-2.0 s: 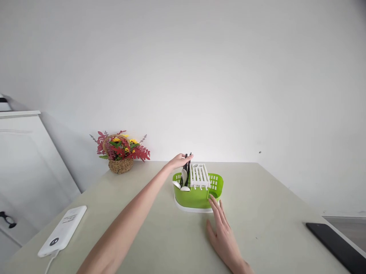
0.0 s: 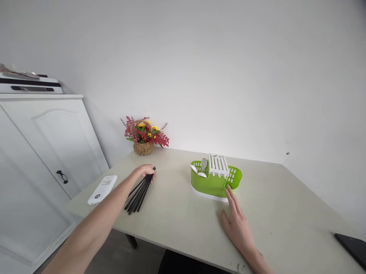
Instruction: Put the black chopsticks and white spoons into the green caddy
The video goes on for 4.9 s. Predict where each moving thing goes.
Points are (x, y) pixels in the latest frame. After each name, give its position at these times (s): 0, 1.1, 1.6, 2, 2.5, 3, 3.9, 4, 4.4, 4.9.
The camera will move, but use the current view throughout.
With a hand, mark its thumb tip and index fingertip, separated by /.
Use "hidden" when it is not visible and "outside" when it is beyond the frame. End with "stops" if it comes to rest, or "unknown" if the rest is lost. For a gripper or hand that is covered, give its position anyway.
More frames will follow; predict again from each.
bunch of white spoons: (201, 170) (201, 170) (201, 170) (201, 170) (205, 171) (204, 175) (173, 146) (169, 157) (160, 187) (163, 192)
left hand: (159, 175)/(156, 177) (202, 154)/(202, 150) (212, 183)/(212, 154) (213, 177)/(212, 156) (213, 178)/(209, 166) (207, 180)/(203, 174) (171, 137)/(168, 142) (169, 148)/(165, 154) (166, 178)/(159, 180) (167, 185)/(161, 181)

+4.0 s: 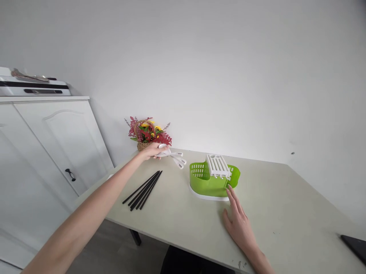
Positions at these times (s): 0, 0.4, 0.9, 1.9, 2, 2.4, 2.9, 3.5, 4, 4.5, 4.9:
bunch of white spoons: (172, 156) (164, 185) (167, 190) (169, 186) stops
green and white cutlery caddy: (214, 179) (214, 179) (214, 179) (214, 179) (214, 179) (216, 177) (182, 158) (174, 160) stops
left hand: (172, 147)/(168, 153) (169, 176)/(163, 178) (170, 183)/(164, 179) (184, 160)/(180, 159) (195, 154)/(192, 152) (229, 178)/(227, 160) (185, 154)/(187, 142) (182, 155)/(183, 144) (209, 212)/(208, 212) (206, 216)/(204, 220) (209, 213)/(206, 218)
right hand: (228, 210)/(227, 190) (228, 210)/(227, 190) (228, 211)/(227, 191) (228, 210)/(228, 190) (228, 211)/(228, 190) (229, 210)/(229, 189) (229, 209)/(230, 192) (228, 210)/(228, 196) (229, 212)/(227, 206) (228, 216)/(225, 210) (228, 219)/(223, 213)

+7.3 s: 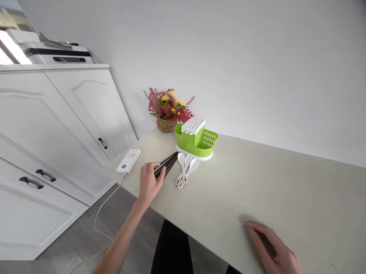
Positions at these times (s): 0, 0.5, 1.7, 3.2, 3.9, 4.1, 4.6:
bunch of black chopsticks: (162, 167) (161, 169) (161, 168) (157, 167) (156, 163) (155, 163) (152, 157)
left hand: (164, 169)/(161, 168) (165, 174)/(157, 163) (163, 175)/(161, 162) (158, 173)/(161, 164) (153, 169)/(156, 160) (154, 172)/(156, 164) (155, 162)/(153, 166)

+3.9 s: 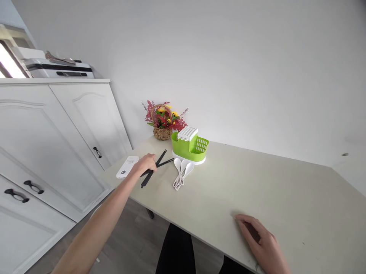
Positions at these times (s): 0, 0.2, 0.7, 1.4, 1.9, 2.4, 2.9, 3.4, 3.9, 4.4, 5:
bunch of black chopsticks: (154, 168) (154, 169) (151, 163) (199, 159) (233, 175) (231, 174) (228, 170) (222, 189) (223, 195) (224, 196) (222, 199)
left hand: (153, 173)/(155, 166) (153, 176)/(155, 169) (154, 167)/(152, 171) (211, 167)/(199, 178) (242, 189)/(226, 195) (239, 187)/(225, 189) (230, 183)/(222, 187) (225, 196)/(225, 189) (225, 201)/(220, 183) (228, 201)/(220, 183) (223, 215)/(219, 194)
right hand: (241, 224)/(236, 219) (242, 223)/(236, 217) (240, 224)/(235, 219) (239, 223)/(236, 219) (241, 186)/(237, 173) (222, 158)/(229, 176) (222, 155)/(224, 171) (214, 175)/(217, 173) (221, 177)/(223, 175) (226, 179)/(227, 175) (215, 173)/(214, 171)

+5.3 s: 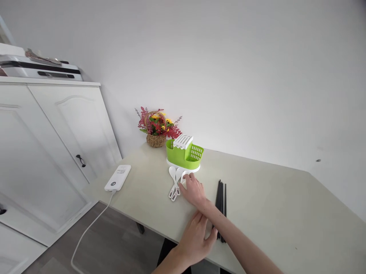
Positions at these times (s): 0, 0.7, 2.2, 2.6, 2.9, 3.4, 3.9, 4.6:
bunch of white spoons: (176, 183) (175, 180) (258, 205) (259, 215) (256, 216) (256, 220) stops
green and white cutlery caddy: (184, 155) (184, 155) (184, 155) (184, 155) (184, 155) (184, 155) (195, 149) (246, 162)
right hand: (181, 183)/(183, 178) (170, 185)/(174, 178) (271, 221)/(262, 214) (268, 226)/(261, 221) (261, 221)/(258, 221) (264, 225)/(260, 211) (300, 235)/(304, 235) (303, 233)/(301, 233)

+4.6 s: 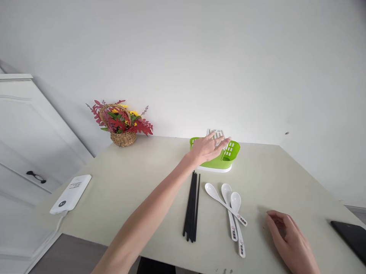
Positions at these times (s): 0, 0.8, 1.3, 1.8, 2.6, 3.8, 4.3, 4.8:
pair of black chopsticks: hidden hidden hidden (185, 209) (168, 194) (175, 163) (192, 167) (195, 163)
left hand: (229, 142)/(225, 138) (188, 176)/(186, 168) (192, 185)/(189, 171) (187, 186)/(187, 175) (174, 179)/(173, 179) (168, 151)/(169, 153) (180, 157)/(182, 156) (184, 155)/(185, 155)
right hand: (268, 219)/(268, 217) (260, 208)/(260, 206) (235, 161)/(240, 157) (230, 160)/(228, 160) (236, 165)/(236, 166) (241, 170)/(242, 166) (213, 188)/(215, 191) (217, 178)/(219, 186)

